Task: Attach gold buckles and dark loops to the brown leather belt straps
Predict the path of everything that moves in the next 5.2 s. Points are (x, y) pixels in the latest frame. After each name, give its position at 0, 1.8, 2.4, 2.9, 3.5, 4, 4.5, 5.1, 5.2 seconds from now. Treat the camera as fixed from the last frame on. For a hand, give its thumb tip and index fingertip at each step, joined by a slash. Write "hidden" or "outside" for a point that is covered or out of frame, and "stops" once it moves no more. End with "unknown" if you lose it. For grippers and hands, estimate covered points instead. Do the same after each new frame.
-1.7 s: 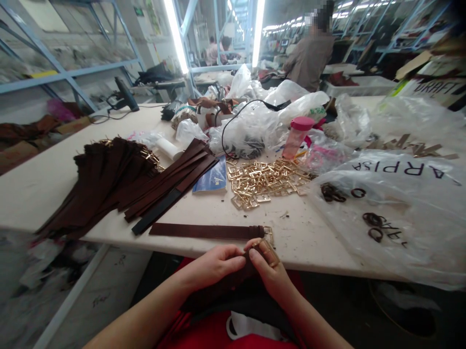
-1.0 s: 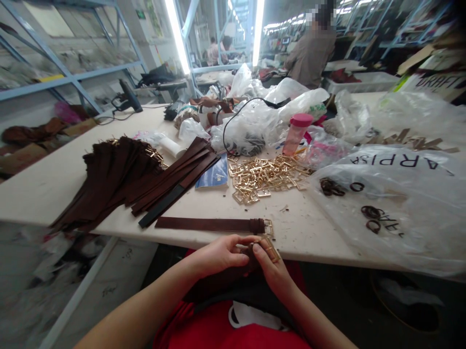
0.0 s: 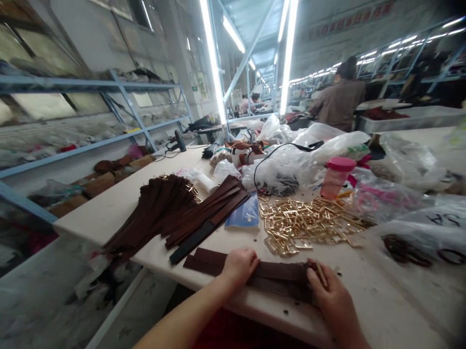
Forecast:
brown leather strap with gold buckle: (262, 270) (239, 258) stops
brown leather strap: hidden (291, 296) (241, 310) (274, 323) (273, 330) (266, 331) (287, 301) (278, 306) (280, 306)
dark belt loop: hidden (416, 248) (380, 266) (338, 285) (328, 298) (310, 290) hidden hidden hidden
left hand: (259, 260)/(257, 261) (309, 289)/(305, 286) (260, 271)/(272, 282) (301, 309)/(301, 311) (293, 324)/(296, 336) (297, 291)/(299, 313) (309, 286)/(302, 298) (298, 284)/(292, 298) (296, 287)/(291, 301)
right hand: (310, 269)/(310, 260) (430, 257)/(428, 255) unknown

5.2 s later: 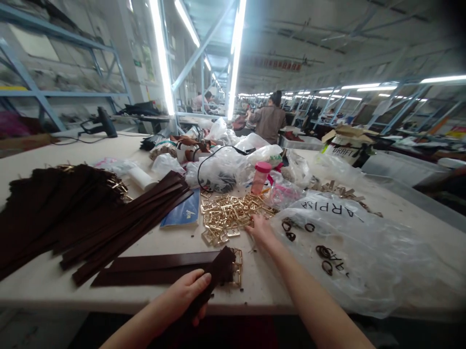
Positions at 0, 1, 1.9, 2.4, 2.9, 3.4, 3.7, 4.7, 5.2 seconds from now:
brown leather strap: (198, 296) (175, 306) (178, 320) (192, 324) (232, 287) (223, 308) outside hidden outside
gold buckle: (248, 225) (237, 241) (208, 295) (230, 293) (254, 267) (254, 269) (252, 297) outside outside
left hand: (213, 273)/(210, 288) (192, 275)/(193, 288) (210, 283)/(211, 290) (226, 285)/(223, 296) (248, 262)/(245, 270) (236, 275)/(232, 286) (235, 347)/outside unknown
right hand: (248, 225)/(251, 218) (239, 238)/(240, 237) (208, 293)/(208, 283) (226, 293)/(222, 280) (257, 267)/(249, 260) (258, 267)/(252, 264) (258, 297)/(249, 285) outside outside

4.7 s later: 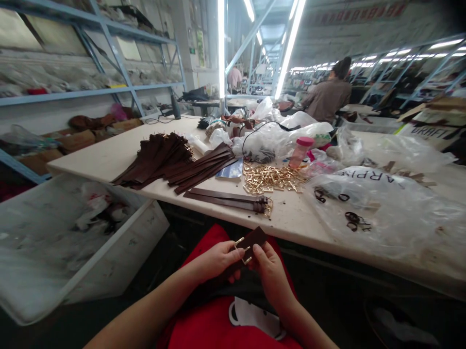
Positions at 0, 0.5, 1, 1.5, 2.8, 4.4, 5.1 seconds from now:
brown leather strap: (227, 271) (236, 245) (228, 219) (224, 208) (225, 218) hidden hidden
gold buckle: (243, 251) (247, 232) (238, 209) (234, 199) (234, 208) hidden hidden
dark belt loop: hidden hidden hidden hidden hidden (320, 180) (327, 188)
left hand: (247, 251)/(247, 262) (252, 232)/(251, 242) (241, 208)/(240, 217) (234, 195)/(235, 204) (236, 205)/(235, 215) unknown
right hand: (252, 246)/(248, 245) (252, 229)/(251, 229) (242, 208)/(242, 209) (238, 198)/(239, 199) (238, 207)/(240, 206) (318, 181)/(316, 180) (325, 190)/(325, 193)

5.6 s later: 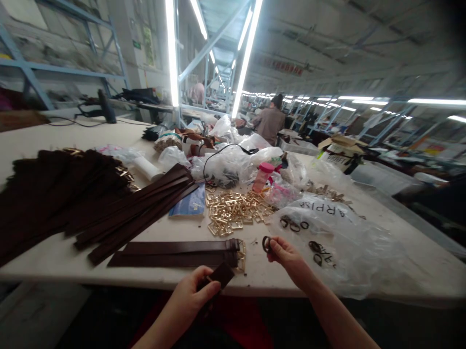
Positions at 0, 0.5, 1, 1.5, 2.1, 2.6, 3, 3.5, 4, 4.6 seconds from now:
brown leather strap: (206, 294) (209, 295) (207, 307) (214, 316) (207, 328) (203, 346) outside outside (199, 339) (200, 252)
gold buckle: (213, 284) (213, 293) (209, 293) (214, 290) (224, 296) (230, 295) (232, 302) (231, 301) (230, 301) (248, 254)
dark belt loop: (267, 244) (225, 279) (215, 289) (215, 297) (213, 302) (214, 311) (213, 313) (212, 318) (213, 308) (239, 254)
left hand: (222, 282)/(216, 284) (216, 297)/(214, 295) (206, 309)/(214, 287) (210, 304)/(214, 284) (211, 313)/(214, 304) (211, 321)/(216, 311) (214, 320)/(215, 317) (208, 330)/(209, 330) (211, 318)/(216, 293) (199, 246)/(195, 243)
right hand: (269, 241)/(266, 247) (226, 275)/(229, 280) (216, 289)/(216, 283) (219, 289)/(220, 279) (215, 302)/(213, 302) (215, 302)/(219, 296) (216, 306)/(211, 302) (215, 303)/(213, 302) (219, 301)/(209, 296) (245, 250)/(247, 241)

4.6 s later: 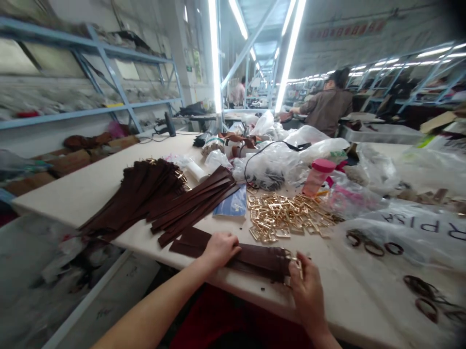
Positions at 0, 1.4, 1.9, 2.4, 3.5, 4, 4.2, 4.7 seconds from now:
brown leather strap: (240, 252) (227, 247) stops
gold buckle: (296, 268) (289, 261) stops
brown leather strap: hidden (198, 233) (214, 238) (219, 240) (249, 308) (238, 318) (236, 326) (243, 309)
dark belt loop: hidden hidden hidden hidden (366, 242) (282, 280) (273, 304) hidden
left hand: (239, 247)/(235, 243) (201, 233)/(203, 236) (234, 234)/(228, 227) (234, 231)/(233, 229) (265, 297)/(265, 294) (253, 313)/(256, 316) (248, 325)/(253, 329) (256, 292)/(260, 296)

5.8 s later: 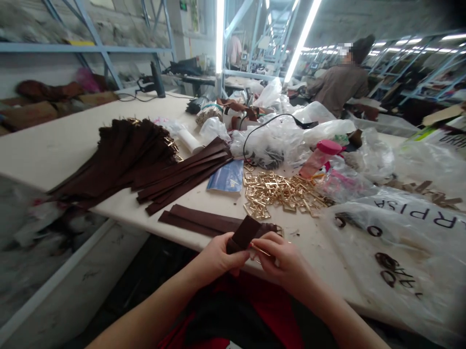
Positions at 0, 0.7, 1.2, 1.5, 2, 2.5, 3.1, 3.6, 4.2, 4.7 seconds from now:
brown leather strap: (232, 254) (224, 275) (229, 278) (234, 285) (266, 290) (272, 291) (243, 297) (243, 298) (246, 301) (245, 305)
gold buckle: (261, 252) (252, 276) (257, 277) (262, 261) (276, 275) (290, 281) (257, 286) (257, 287) (254, 293) (252, 296)
left hand: (251, 255)/(249, 250) (246, 276)/(243, 280) (247, 276)/(244, 278) (249, 285)/(251, 285) unknown
right hand: (258, 254)/(246, 246) (243, 292)/(245, 256) (257, 278)/(253, 260) (268, 267)/(262, 251) (285, 284)/(266, 261) (295, 284)/(285, 273) (270, 282)/(260, 274) (271, 280)/(262, 274) (273, 276)/(266, 280) (261, 299)/(258, 282)

